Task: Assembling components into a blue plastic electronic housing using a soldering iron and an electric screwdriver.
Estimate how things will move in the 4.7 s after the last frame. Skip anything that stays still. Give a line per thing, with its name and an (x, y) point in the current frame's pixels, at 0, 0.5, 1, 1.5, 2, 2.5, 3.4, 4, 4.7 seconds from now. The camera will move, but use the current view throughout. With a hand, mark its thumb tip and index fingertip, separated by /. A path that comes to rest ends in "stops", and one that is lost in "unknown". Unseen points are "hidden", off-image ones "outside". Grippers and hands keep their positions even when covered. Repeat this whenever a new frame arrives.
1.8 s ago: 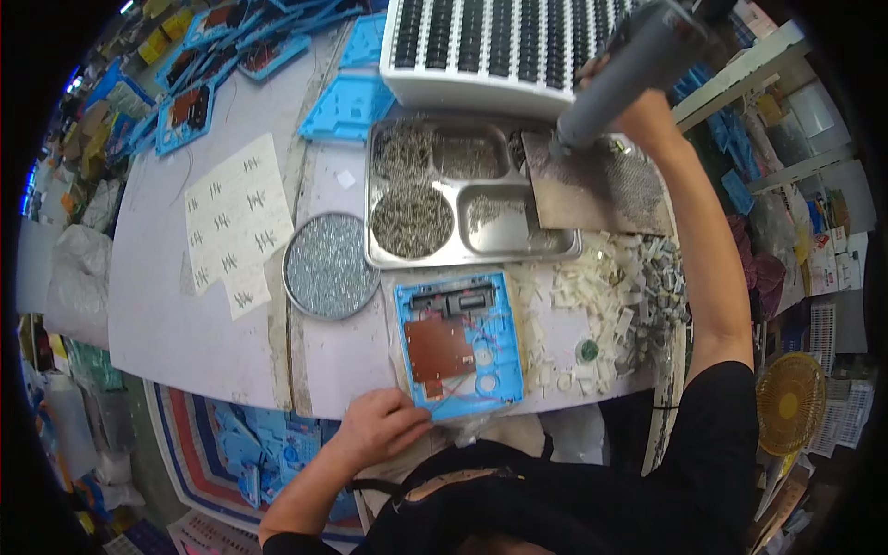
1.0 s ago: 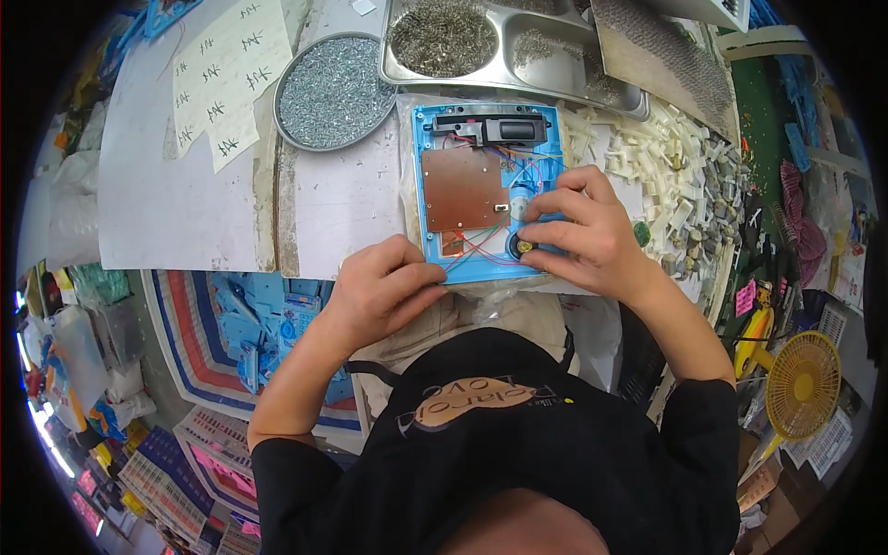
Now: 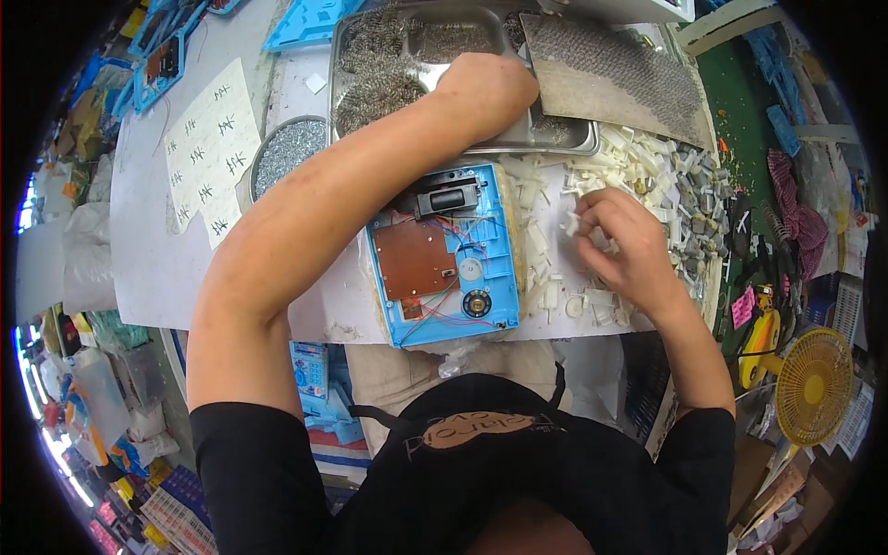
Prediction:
white plastic lever piece: (580, 222) (595, 223) (597, 192) (557, 125) (525, 99) (529, 167) (526, 327) (514, 270) (484, 268)
left hand: (509, 98)/(503, 94) (496, 93)/(495, 84) (500, 61)/(504, 57) (502, 62)/(502, 56) (498, 84)/(498, 77) (461, 101)/(454, 83) (486, 325)/(484, 320) (453, 210)/(456, 176) (435, 283)/(432, 263)
right hand: (585, 238)/(590, 227) (604, 235)/(585, 198) (604, 173)/(585, 157) (555, 83)/(538, 103) (529, 101)/(521, 97) (560, 129)/(557, 118) (536, 341)/(514, 327) (544, 284)/(538, 262) (504, 281)/(497, 261)

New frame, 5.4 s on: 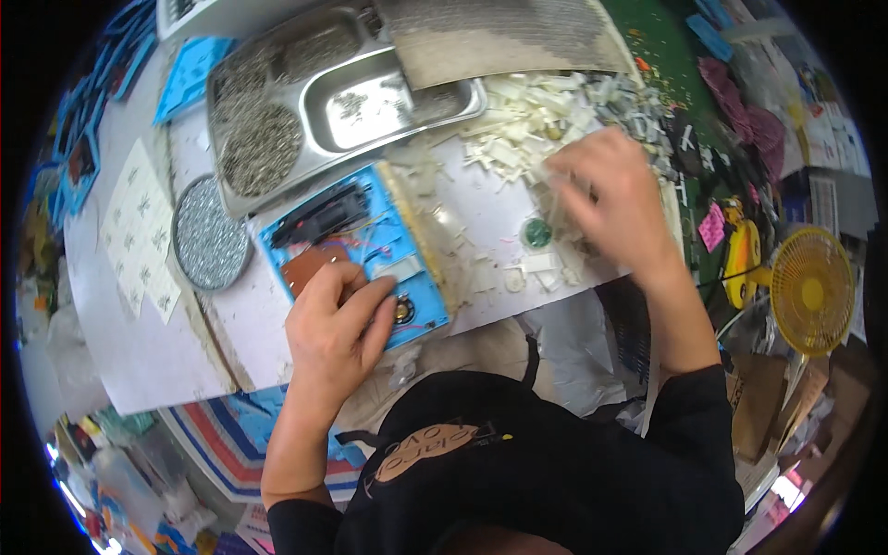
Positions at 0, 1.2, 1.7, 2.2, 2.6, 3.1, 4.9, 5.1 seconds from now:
small grey motor: hidden (537, 215) (595, 213) (611, 189) (550, 228) (542, 236) (450, 337) (452, 334)
left hand: (384, 302)/(387, 285) (508, 217)/(499, 217) (401, 37)/(384, 28) (323, 5)/(327, 14) (347, 313)/(346, 287) (447, 345)/(446, 329) (428, 347)/(416, 337) (426, 343)/(411, 336)
right hand: (565, 183)/(555, 161) (521, 246)/(534, 193) (573, 242)/(591, 187) (596, 217)/(605, 167) (563, 240)/(543, 211) (545, 265)/(525, 221) (475, 350)/(449, 340) (475, 349)/(449, 340)

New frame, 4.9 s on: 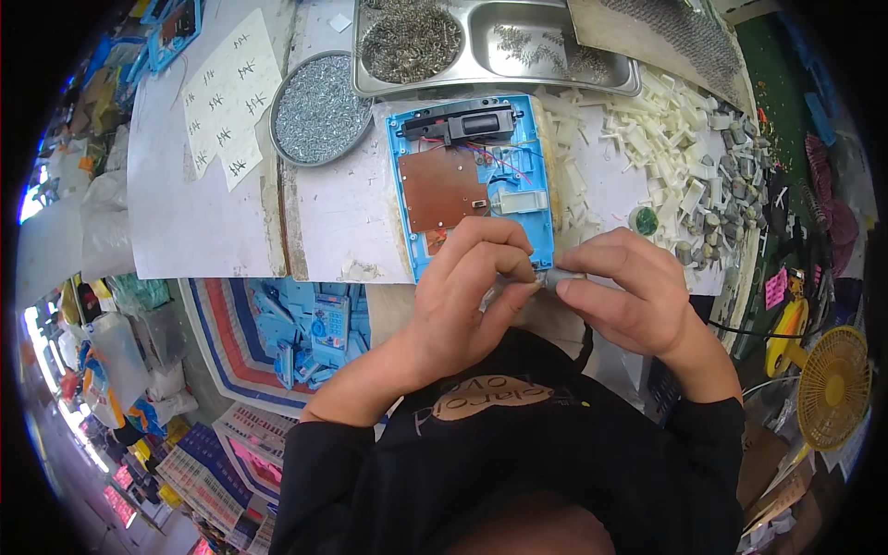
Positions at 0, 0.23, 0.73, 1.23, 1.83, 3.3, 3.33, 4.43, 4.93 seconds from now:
small grey motor: (558, 280) (560, 278) (645, 183) (638, 187) (526, 195) (520, 161) stops
left hand: (525, 286)/(528, 268) (524, 282)/(523, 266) (516, 170)/(507, 143) (512, 161)/(490, 155) (473, 228)/(473, 213) (492, 180)/(501, 160) (491, 180)/(501, 161) (500, 163)/(503, 143) (502, 163)/(508, 154)
right hand: (572, 302)/(563, 280) (572, 301)/(563, 280) (641, 199)/(655, 180) (633, 204)/(646, 181) (539, 213)/(538, 177) (549, 165)/(553, 129) (545, 163)/(548, 128) (551, 148)/(553, 133) (826, 278)/(820, 264)

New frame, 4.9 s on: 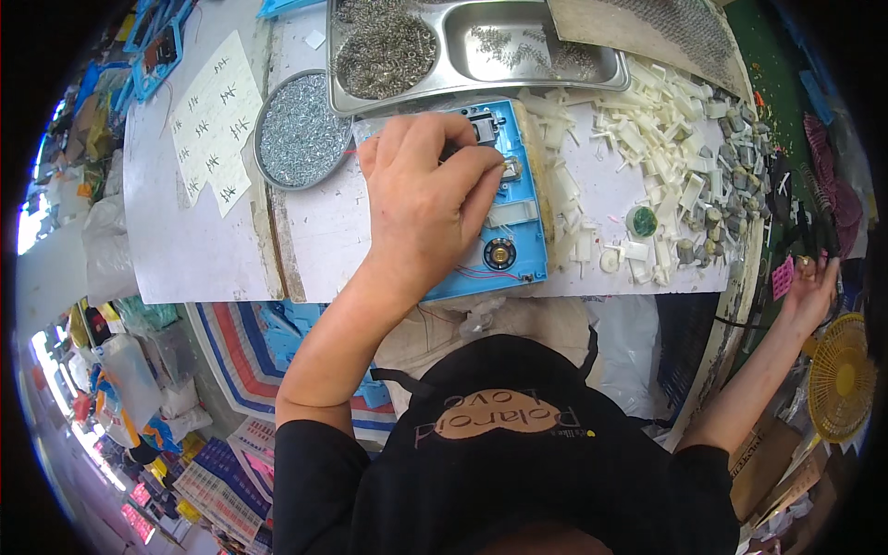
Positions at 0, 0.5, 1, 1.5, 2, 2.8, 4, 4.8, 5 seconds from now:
black-handled soldering iron: hidden (782, 282) (628, 237) (598, 248) (636, 253) (637, 245) (602, 256) (606, 256) (614, 259)
left hand: (487, 174)/(492, 165) (488, 176)/(492, 168) (488, 175)/(494, 163) (489, 175)/(495, 163) (488, 172)/(495, 161) (478, 180)/(493, 156) (495, 189)/(502, 181) stops
right hand: (833, 264)/(826, 250) (792, 297)/(798, 272) (615, 252)/(621, 218) (586, 259)/(593, 237) (625, 275)/(641, 247) (628, 267)/(644, 240) (594, 268)/(600, 250) (598, 270)/(606, 251) (605, 271)/(613, 251)

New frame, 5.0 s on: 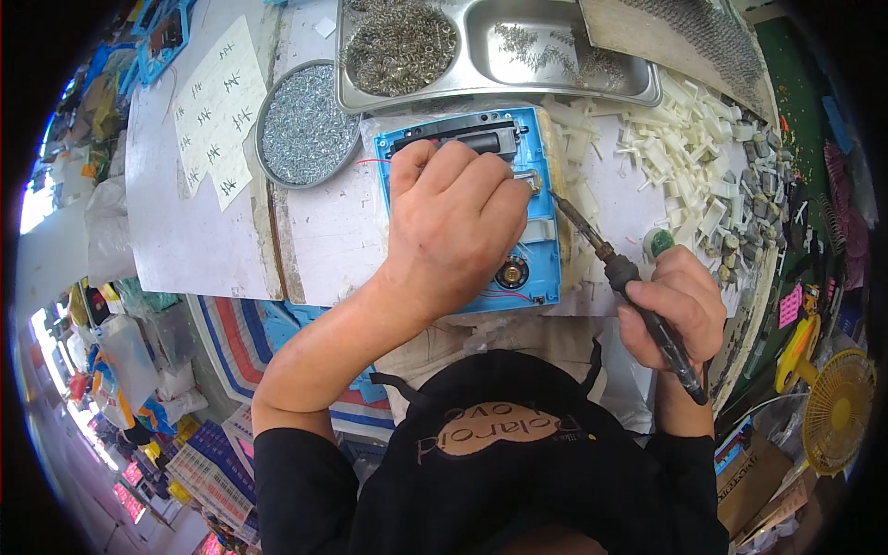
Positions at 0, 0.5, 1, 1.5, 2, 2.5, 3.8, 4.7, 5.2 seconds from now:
black-handled soldering iron: (631, 287) (641, 284) (638, 282) (632, 272) (623, 270) (632, 281) stops
left hand: (508, 201)/(521, 194) (508, 209)/(516, 194) (508, 211)/(516, 195) (502, 187)/(514, 173) (506, 186)/(511, 169) (510, 199)/(509, 180) stops
right hand: (620, 297)/(633, 281) (625, 298)/(644, 278) (625, 295)/(640, 276) (620, 280)/(633, 263) (611, 279)/(623, 259) (622, 291)/(635, 273) (625, 291)/(636, 273) (616, 293)/(629, 277) (618, 293)/(632, 279)

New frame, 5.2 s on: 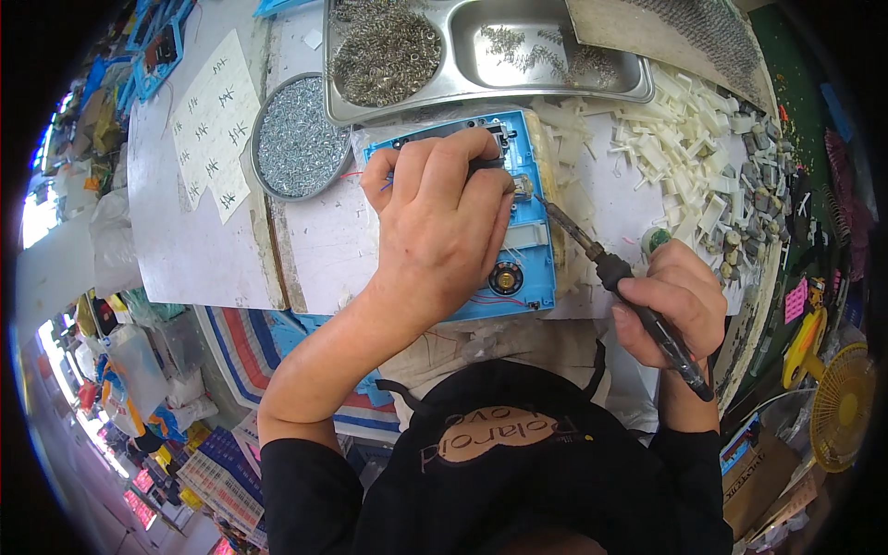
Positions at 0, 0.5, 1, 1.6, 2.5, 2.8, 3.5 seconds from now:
black-handled soldering iron: (624, 286) (629, 285) (630, 285) (626, 275) (624, 275) (629, 275) (642, 270)
left hand: (501, 198)/(500, 187) (501, 198)/(500, 187) (501, 198)/(500, 187) (502, 189)/(506, 178) (499, 190)/(503, 178) (502, 191)/(506, 179) (388, 216)/(384, 206)
right hand: (614, 296)/(627, 282) (618, 296)/(630, 280) (619, 296)/(631, 280) (616, 288)/(626, 271) (614, 285)/(625, 268) (618, 285)/(631, 267) (633, 283)/(647, 260)

